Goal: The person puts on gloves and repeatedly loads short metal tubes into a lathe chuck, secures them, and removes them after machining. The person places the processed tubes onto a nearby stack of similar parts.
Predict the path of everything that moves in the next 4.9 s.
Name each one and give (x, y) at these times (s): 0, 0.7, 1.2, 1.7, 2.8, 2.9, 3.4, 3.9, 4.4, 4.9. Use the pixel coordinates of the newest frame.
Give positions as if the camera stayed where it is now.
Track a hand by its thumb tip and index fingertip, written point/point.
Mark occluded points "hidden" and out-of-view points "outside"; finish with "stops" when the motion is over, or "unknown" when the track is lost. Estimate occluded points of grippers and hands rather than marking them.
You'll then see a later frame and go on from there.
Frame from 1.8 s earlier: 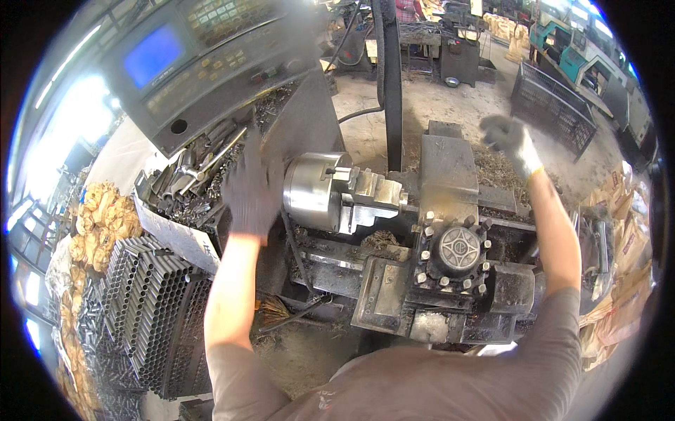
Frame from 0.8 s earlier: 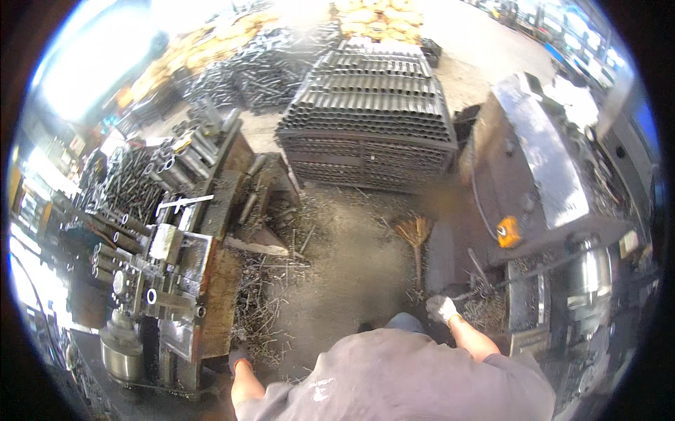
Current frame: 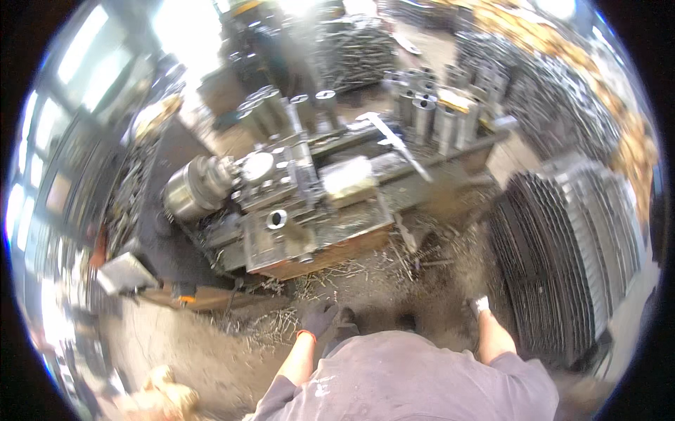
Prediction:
short steel tube: (287, 227) (287, 227) (287, 227) (287, 227) (287, 227) (287, 227) (287, 227) (280, 220) (240, 146) (274, 167)
short steel tube: hidden hidden hidden hidden (249, 166) (257, 161) (288, 149) (240, 142) hidden hidden
left hand: (334, 310)/(329, 307) (196, 314)/(193, 317) (247, 255)/(245, 257) (271, 237)/(269, 231) (247, 190)/(235, 168) (247, 172)/(238, 155) (242, 211)/(228, 190) (290, 226)/(292, 213) (221, 195)/(217, 193) (232, 287)/(240, 290)
right hand: (464, 300)/(461, 304) (421, 200)/(420, 198) (312, 145)/(308, 141) (294, 128)/(292, 125) (257, 172)/(262, 175) (263, 167)/(263, 170) (315, 144)/(318, 134) (270, 125)/(264, 113) (262, 124)/(259, 114) (294, 165)/(298, 157)

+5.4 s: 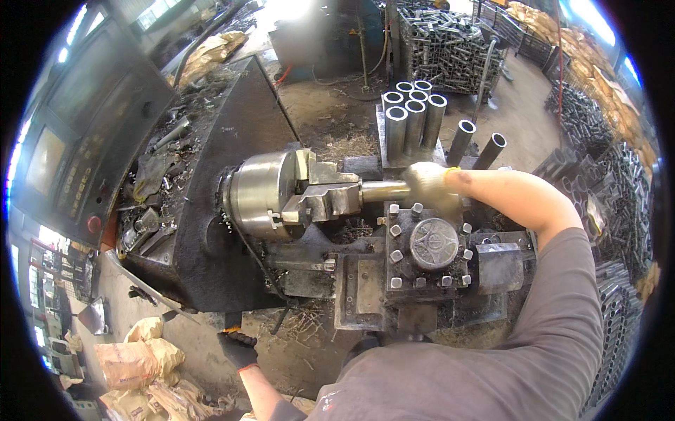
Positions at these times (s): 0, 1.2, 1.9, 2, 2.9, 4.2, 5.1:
short steel tube: hidden (542, 203) (455, 359) (456, 358) outside outside outside
left hand: (215, 332)/(232, 338) (127, 185)/(108, 173) (364, 359)/(355, 350) (338, 377)/(329, 375) outside outside outside
right hand: (406, 204)/(410, 193) (537, 214)/(536, 212) (447, 369)/(443, 339) (450, 368)/(447, 336) outside unknown

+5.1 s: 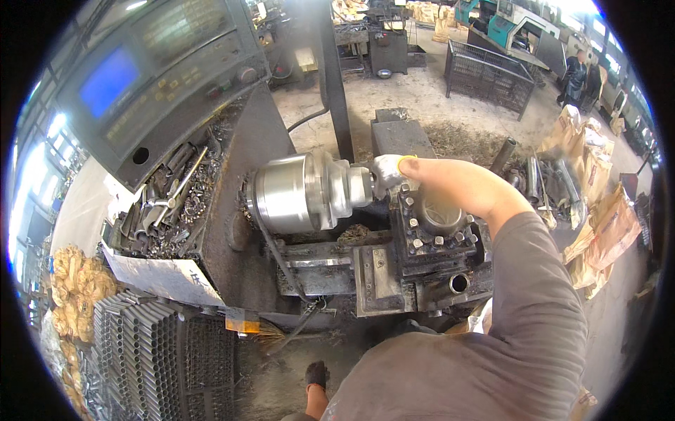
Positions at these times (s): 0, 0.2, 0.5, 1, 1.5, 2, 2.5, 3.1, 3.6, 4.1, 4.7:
short steel tube: (448, 286) (448, 286) (448, 286) (448, 286) (448, 286) (436, 290) (404, 164) (383, 188) (374, 183) (374, 183) hidden
short steel tube: (373, 181) (380, 185) (384, 186) (508, 164) (506, 319) hidden hidden hidden hidden hidden hidden
left hand: (328, 368)/(326, 366) (327, 354)/(326, 351) (325, 365)/(326, 366) (312, 347)/(313, 350) (320, 337)/(320, 336) (329, 351)/(327, 346) (318, 361)/(320, 364) (232, 341)/(245, 337) (247, 339)/(245, 338) (242, 152)/(212, 130) (334, 343)/(325, 339)
right hand: (381, 196)/(382, 186) (392, 195)/(395, 194) (409, 187)/(411, 184) (495, 194)/(498, 177) (514, 304)/(515, 303) (434, 295)/(437, 280) (434, 177)/(433, 167) (397, 194)/(388, 185) (411, 167)/(401, 138) (515, 296)/(517, 293) (457, 310)/(457, 311)

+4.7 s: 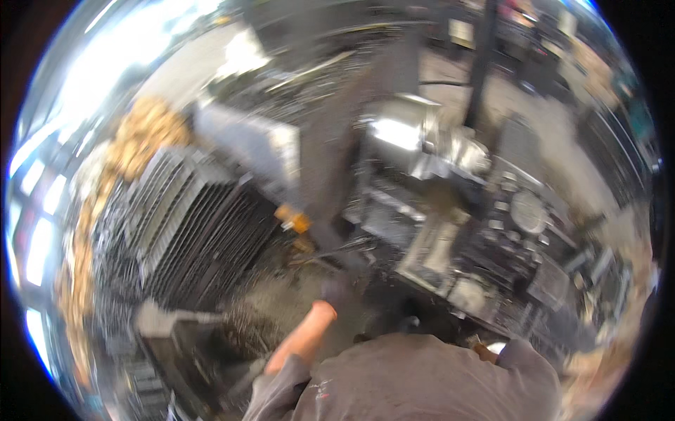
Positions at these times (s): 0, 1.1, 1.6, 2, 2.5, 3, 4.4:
left hand: (357, 283)/(352, 276) outside outside outside (275, 414)/(277, 416) (207, 342)/(212, 346) outside
right hand: (467, 332)/(466, 334) (280, 298)/(285, 299) (286, 318)/(285, 317) (280, 330)/(281, 328) (210, 304)/(211, 298) (149, 223)/(149, 207) (202, 414)/(213, 420)

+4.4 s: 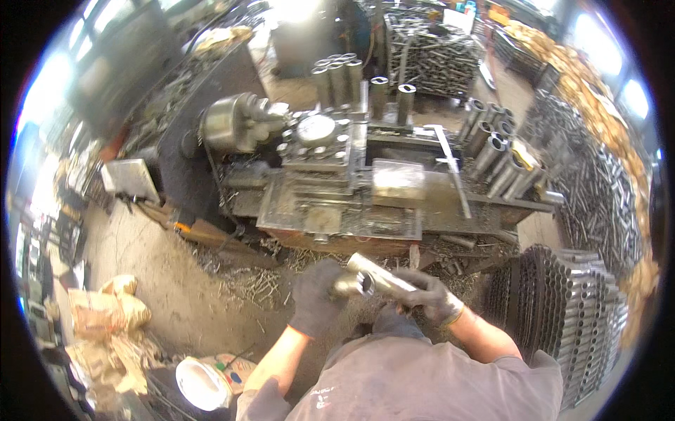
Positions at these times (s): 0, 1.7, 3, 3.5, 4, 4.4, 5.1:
short steel tube: (353, 284) (278, 177) (278, 177) (278, 177) (271, 144) (320, 119) (301, 124)
short steel tube: (382, 277) (324, 203) stops
left hand: (349, 286)/(347, 269) (197, 237)/(194, 225) (295, 124)/(294, 111) (271, 165)/(261, 144) (284, 138)/(292, 138) (264, 190)/(263, 190) (176, 249)/(184, 253)
right hand: (404, 300)/(390, 278) (341, 70)/(339, 64) (359, 140)/(350, 145) (371, 129)/(373, 121) (282, 106)/(270, 102) (348, 123)/(353, 115) (306, 134)/(305, 134)

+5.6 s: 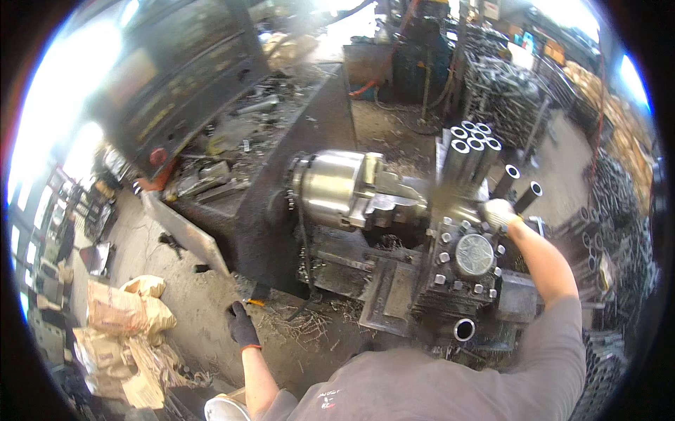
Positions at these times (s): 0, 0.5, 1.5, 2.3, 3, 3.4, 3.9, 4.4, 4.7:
short steel tube: (466, 208) (557, 215) (385, 371) outside hidden hidden hidden hidden hidden
left hand: (233, 301)/(231, 303) (202, 134)/(181, 114) outside outside outside outside outside unknown
right hand: (487, 221)/(487, 217) (550, 219)/(552, 213) (379, 389)/(376, 376) outside unknown

